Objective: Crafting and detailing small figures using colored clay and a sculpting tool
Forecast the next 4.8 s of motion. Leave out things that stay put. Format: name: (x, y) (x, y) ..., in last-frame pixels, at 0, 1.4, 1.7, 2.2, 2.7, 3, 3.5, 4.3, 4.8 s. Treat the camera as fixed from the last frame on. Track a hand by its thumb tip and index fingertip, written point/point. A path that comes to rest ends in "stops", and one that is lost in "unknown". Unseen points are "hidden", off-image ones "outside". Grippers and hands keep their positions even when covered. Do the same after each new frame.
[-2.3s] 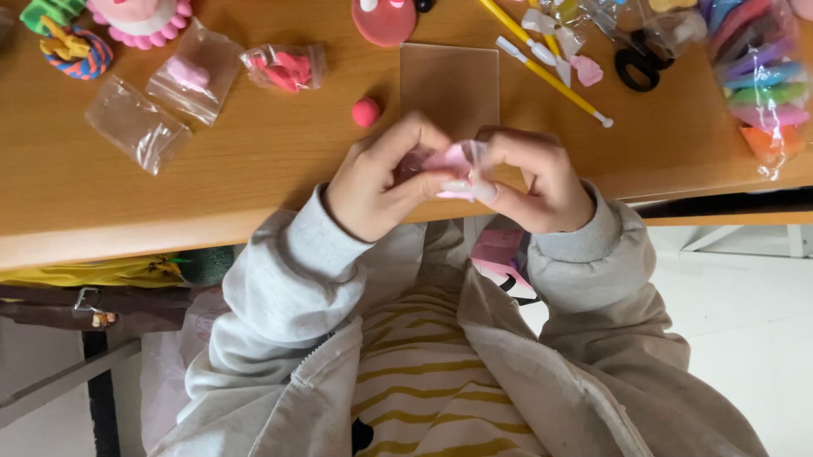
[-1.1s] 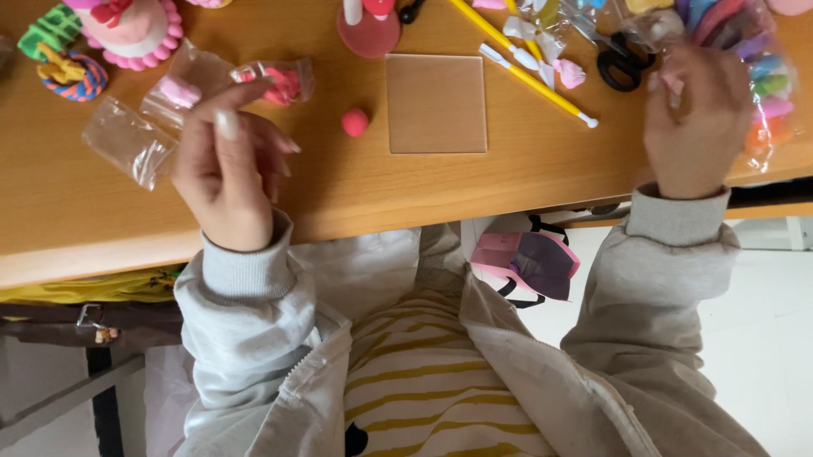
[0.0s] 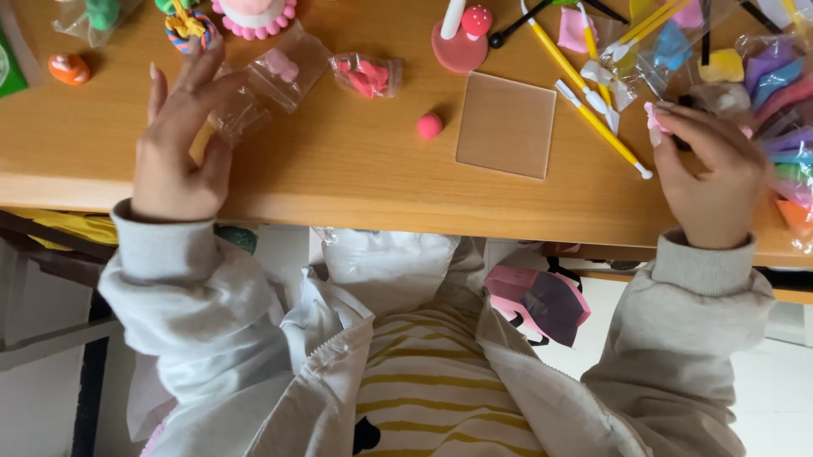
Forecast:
small lump of light pink clay: (656, 119) (239, 137) hidden hidden hidden (153, 108) stops
small clear zip bag: (236, 114) (223, 138) (215, 142) (213, 114) (156, 87) (160, 100) stops
clear bag of red clay: (366, 76) (366, 76) (366, 76) (366, 76) (366, 76) (366, 76) (366, 76) (440, 64) (450, 77)
left hand: (215, 148)/(245, 79) (204, 143)/(206, 130) (179, 146)/(188, 133) (231, 153)/(229, 129) (199, 109)/(155, 67) (395, 105)/(416, 65) (382, 84)/(377, 35) (440, 83)/(432, 30) (445, 97)/(445, 53)
right hand: (657, 119)/(655, 110) (233, 134)/(213, 124) (229, 164)/(224, 160) (249, 164)/(229, 126) (420, 149)/(418, 107) (441, 123)/(447, 101) (422, 120)/(424, 91) (493, 77)/(485, 63) (488, 87)/(498, 66)

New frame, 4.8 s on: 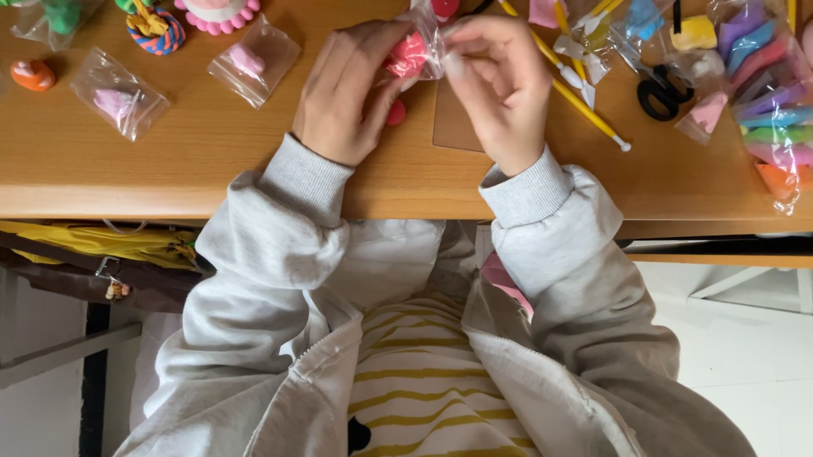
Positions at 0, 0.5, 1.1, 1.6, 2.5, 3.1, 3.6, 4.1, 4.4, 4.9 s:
clear bag of red clay: (413, 52) (414, 62) (410, 60) (403, 80) (390, 112) (409, 98) (409, 114) (369, 68) (346, 41) outside
red clay ball: (395, 112) (395, 112) (395, 112) (395, 112) (395, 112) (395, 112) (395, 112) (395, 112) (404, 91) (409, 91)
left hand: (409, 73)/(405, 28) (414, 81)/(406, 28) (416, 81)/(406, 37) (426, 97)/(430, 63) (391, 66)/(383, 80) (415, 93)/(422, 79) (424, 110)/(420, 99) unknown
right hand: (451, 59)/(459, 38) (422, 80)/(423, 49) (430, 79)/(425, 36) (416, 99)/(420, 115) (415, 104)/(437, 122) (431, 88)/(431, 111) (438, 79)/(451, 119) (412, 87)/(412, 69) (395, 101)/(387, 74) (421, 108)/(393, 65)

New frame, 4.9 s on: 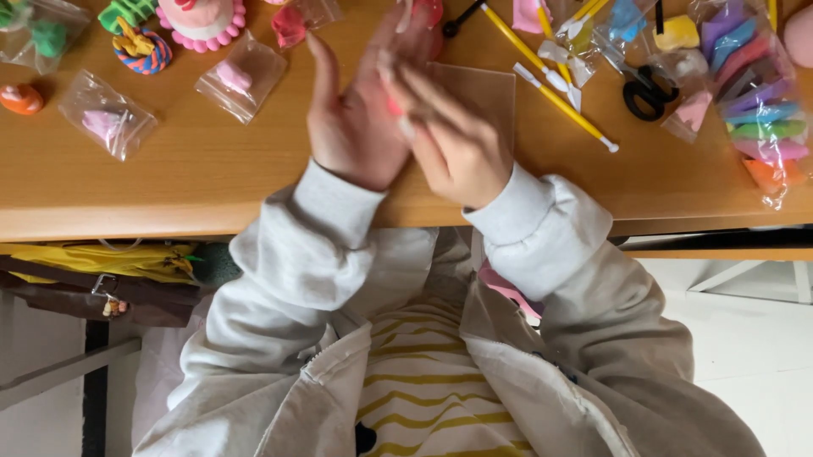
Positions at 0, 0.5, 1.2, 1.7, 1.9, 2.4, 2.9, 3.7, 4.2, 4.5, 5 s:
red clay ball: (394, 107) (396, 105) (399, 104) (385, 124) (411, 99) (430, 106) (367, 108) (361, 115) stops
clear square acrylic plate: (467, 112) (467, 112) (467, 112) (467, 112) (467, 112) (467, 112) (467, 112) (481, 139) (487, 116) (425, 114) (370, 117)
left hand: (317, 39)/(407, 3) (324, 35)/outside (332, 35)/outside (324, 28)/outside (340, 38)/(431, 4) (374, 69)/(457, 50) (351, 103)/(380, 88) (372, 117)/(360, 90) (374, 125)/(360, 93) (342, 111)/(334, 84) (275, 104)/(285, 79)
right hand: (408, 122)/(378, 81) (390, 156)/(358, 112) (416, 118)/(383, 84) (427, 159)/(390, 119) (413, 136)/(406, 70) (414, 115)/(413, 75) (456, 170)/(461, 102) (463, 187)/(465, 109) (469, 166)/(472, 96) (409, 172)/(403, 96) (365, 175)/(346, 96)

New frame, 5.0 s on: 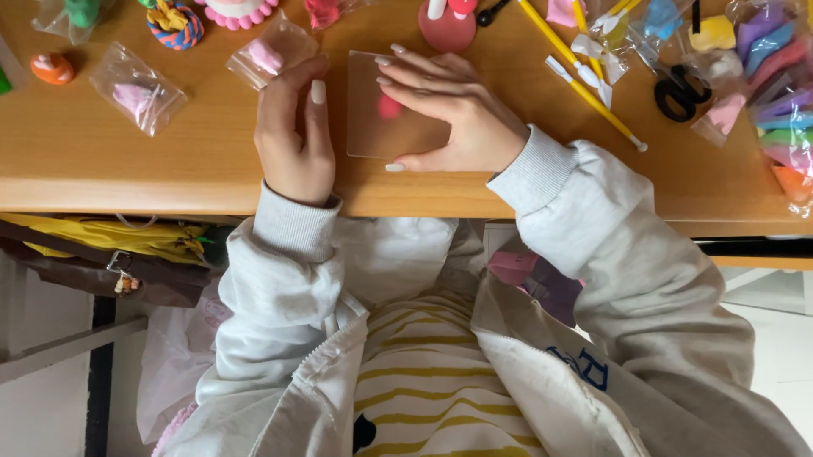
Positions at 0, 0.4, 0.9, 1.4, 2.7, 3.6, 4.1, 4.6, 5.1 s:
red clay ball: (389, 105) (389, 105) (389, 105) (390, 107) outside outside outside outside outside
clear square acrylic plate: (399, 107) (401, 111) (399, 112) (490, 108) (516, 124) stops
left hand: (312, 88)/(322, 64) (358, 109)/(363, 68) (324, 93)/(334, 64) (398, 110)/(381, 69) outside outside outside outside outside
right hand: (392, 165)/(379, 84) (392, 169)/(382, 100) (390, 163)/(378, 91) (472, 158)/(485, 91) (471, 11)/outside unknown

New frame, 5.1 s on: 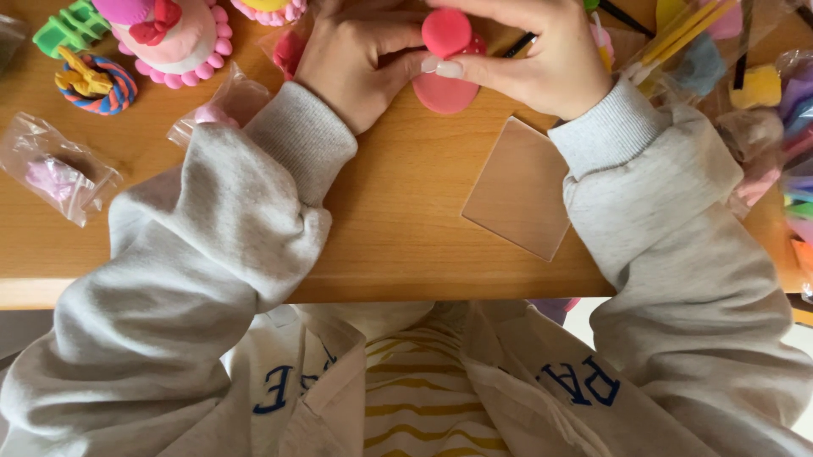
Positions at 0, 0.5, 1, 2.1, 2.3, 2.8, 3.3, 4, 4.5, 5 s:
red clay ball: (448, 33) (448, 38) (448, 38) (445, 44) (442, 51) stops
left hand: (452, 49)/(455, 38) (403, 56)/outside (405, 79)/(427, 33) (444, 64)/(452, 47) (446, 66)/(451, 49) (442, 61)/(452, 47) (398, 84)/outside (404, 115)/(409, 39) (390, 151)/(403, 39) (447, 84)/outside

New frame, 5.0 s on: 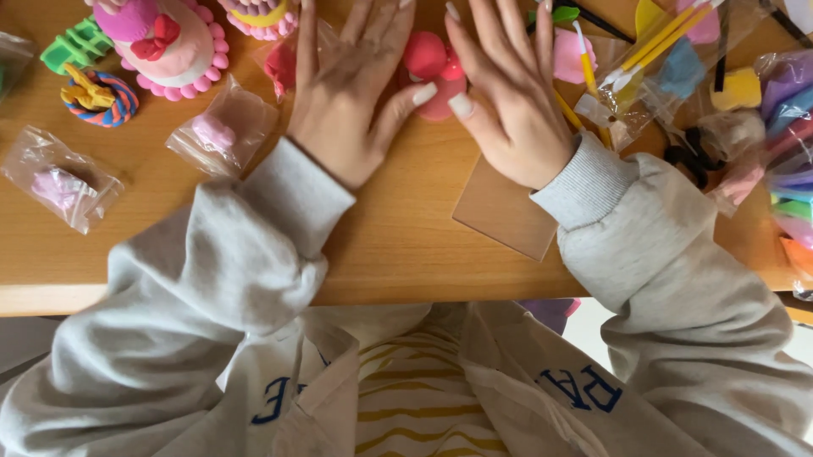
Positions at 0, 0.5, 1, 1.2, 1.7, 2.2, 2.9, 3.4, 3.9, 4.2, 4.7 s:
left hand: (430, 86)/(407, 4) (440, 81)/(423, 18) (438, 87)/(422, 8) (414, 56)/(406, 2) (431, 78)/(420, 10) (433, 79)/(419, 21) (442, 86)/(428, 24) (440, 94)/(420, 13) (446, 81)/(440, 41) (441, 88)/(438, 44) (436, 94)/(402, 6)
right hand: (454, 98)/(447, 16) (464, 95)/(438, 23) (461, 106)/(443, 22) (478, 98)/(455, 23) (482, 93)/(451, 24) (476, 103)/(440, 34) (474, 98)/(438, 29) (467, 120)/(445, 32) (493, 81)/(464, 15) (492, 82)/(463, 15) (451, 136)/(446, 37)

